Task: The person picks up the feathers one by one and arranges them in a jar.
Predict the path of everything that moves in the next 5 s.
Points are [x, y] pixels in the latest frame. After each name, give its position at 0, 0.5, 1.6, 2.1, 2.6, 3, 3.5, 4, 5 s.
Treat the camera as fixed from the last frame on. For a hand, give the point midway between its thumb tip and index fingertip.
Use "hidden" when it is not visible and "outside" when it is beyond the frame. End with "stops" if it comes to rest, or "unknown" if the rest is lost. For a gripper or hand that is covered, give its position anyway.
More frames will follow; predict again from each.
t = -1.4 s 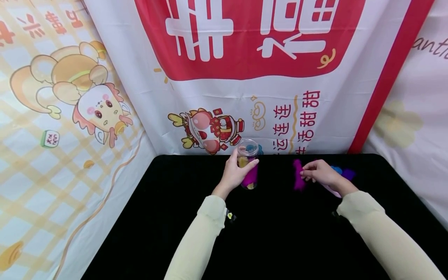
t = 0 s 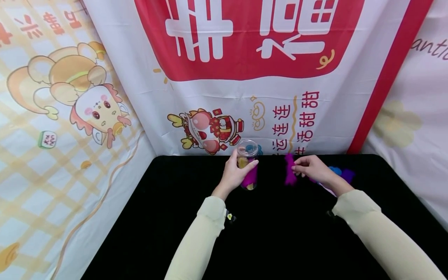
magenta feather: [290, 169] [287, 168] [280, 159] [277, 155] [273, 151] [272, 150] [266, 148] [260, 146] [254, 136]
right hand: [288, 168] [285, 167] [277, 158] [274, 153] [271, 150] [268, 148] [263, 146] [257, 145] [251, 134]

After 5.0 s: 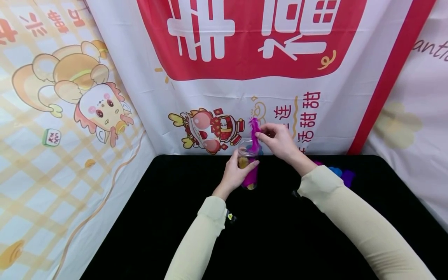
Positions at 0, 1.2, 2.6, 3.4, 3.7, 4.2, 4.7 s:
magenta feather: [255, 136] [247, 148] hidden hidden hidden hidden hidden
right hand: [252, 134] [246, 146] [274, 147] [298, 158] [304, 161] [317, 167] [321, 175]

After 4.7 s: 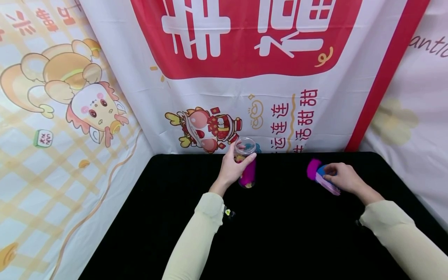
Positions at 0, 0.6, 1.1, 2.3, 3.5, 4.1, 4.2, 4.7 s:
light pink feather: [327, 184] [327, 184] [326, 184] [326, 185] [321, 180] [318, 173] [317, 172] [314, 169]
right hand: [319, 173] [320, 177] [320, 179] [320, 184] [317, 175] [315, 169] [314, 168] [311, 166]

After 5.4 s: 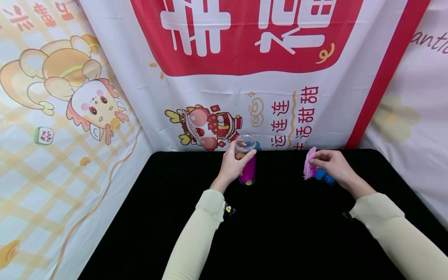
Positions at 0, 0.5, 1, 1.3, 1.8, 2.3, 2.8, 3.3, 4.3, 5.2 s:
light pink feather: [309, 163] [306, 159] [303, 157] [301, 157] [300, 155] [299, 154] [295, 151] [292, 149] [285, 144] [275, 143]
right hand: [306, 159] [304, 155] [301, 153] [298, 153] [296, 151] [294, 151] [291, 148] [287, 146] [280, 142] [270, 139]

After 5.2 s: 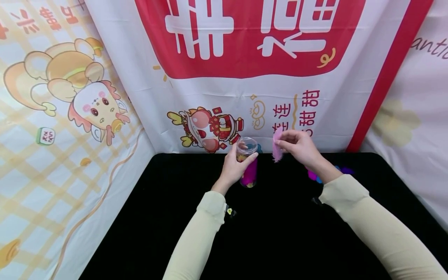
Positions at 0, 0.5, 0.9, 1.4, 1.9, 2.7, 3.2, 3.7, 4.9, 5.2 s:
light pink feather: [277, 145] [274, 142] [271, 139] [266, 134] [262, 131] [257, 134] [252, 135] [250, 141] hidden hidden
right hand: [272, 141] [269, 138] [266, 136] [263, 131] [259, 127] [254, 130] [248, 133] [246, 139] [253, 142] [257, 145]

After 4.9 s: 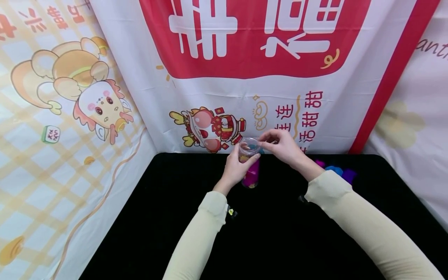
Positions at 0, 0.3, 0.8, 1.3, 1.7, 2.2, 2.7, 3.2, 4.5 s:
right hand: [255, 143] [259, 145] [273, 152] [279, 161] [285, 169] [298, 174] [316, 176] [326, 176] [348, 176]

